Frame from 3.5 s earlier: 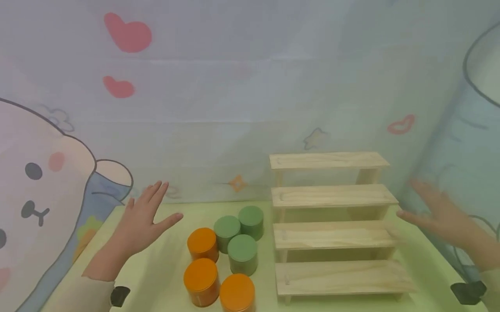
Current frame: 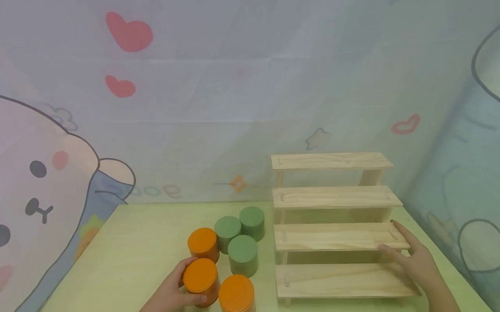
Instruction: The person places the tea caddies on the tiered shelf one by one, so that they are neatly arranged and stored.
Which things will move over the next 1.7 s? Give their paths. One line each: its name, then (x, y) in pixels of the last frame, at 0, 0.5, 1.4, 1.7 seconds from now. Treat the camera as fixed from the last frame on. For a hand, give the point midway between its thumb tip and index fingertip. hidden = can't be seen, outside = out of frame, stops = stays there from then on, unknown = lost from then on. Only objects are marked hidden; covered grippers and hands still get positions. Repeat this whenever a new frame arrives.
orange tea caddy: (202, 282) (199, 279) (228, 233) (249, 213)
left hand: (206, 267) (204, 264) (231, 222) (249, 202)

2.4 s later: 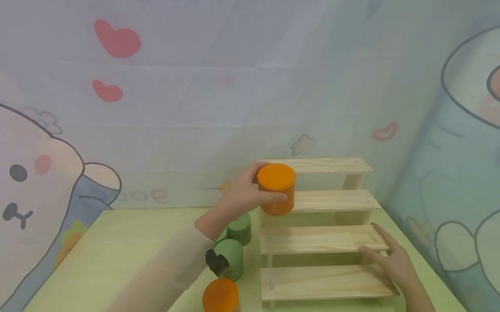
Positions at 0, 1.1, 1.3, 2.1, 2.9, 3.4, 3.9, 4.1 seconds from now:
orange tea caddy: hidden (322, 184) (328, 185) (341, 187) stops

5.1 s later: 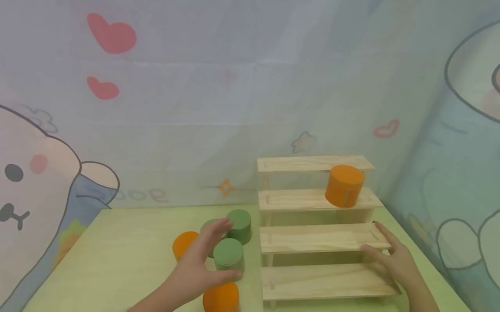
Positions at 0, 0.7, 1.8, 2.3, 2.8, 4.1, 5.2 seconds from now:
orange tea caddy: (222, 299) (222, 299) (221, 298) (221, 297) (221, 297) (225, 278) (261, 206)

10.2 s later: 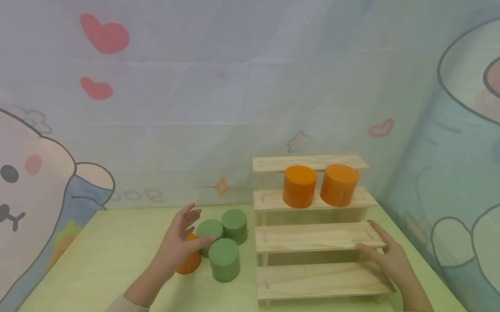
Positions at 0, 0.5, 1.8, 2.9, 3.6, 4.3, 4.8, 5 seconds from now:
orange tea caddy: (187, 256) (187, 256) (185, 253) (186, 253) (172, 245) (192, 232) (225, 231) (239, 230)
left hand: (206, 216) (188, 222) (185, 236) (188, 241) (174, 232) (189, 218) (215, 218) (228, 218)

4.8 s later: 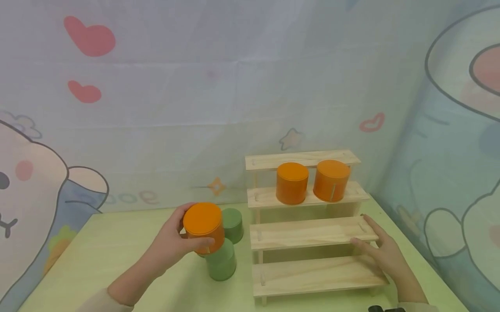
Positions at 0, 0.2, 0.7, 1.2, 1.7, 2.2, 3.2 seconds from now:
orange tea caddy: (204, 228) (217, 227) (253, 226) (287, 223) (314, 222) (324, 221) (333, 222)
left hand: (209, 217) (221, 217) (251, 215) (285, 213) (310, 211) (319, 209) (328, 211)

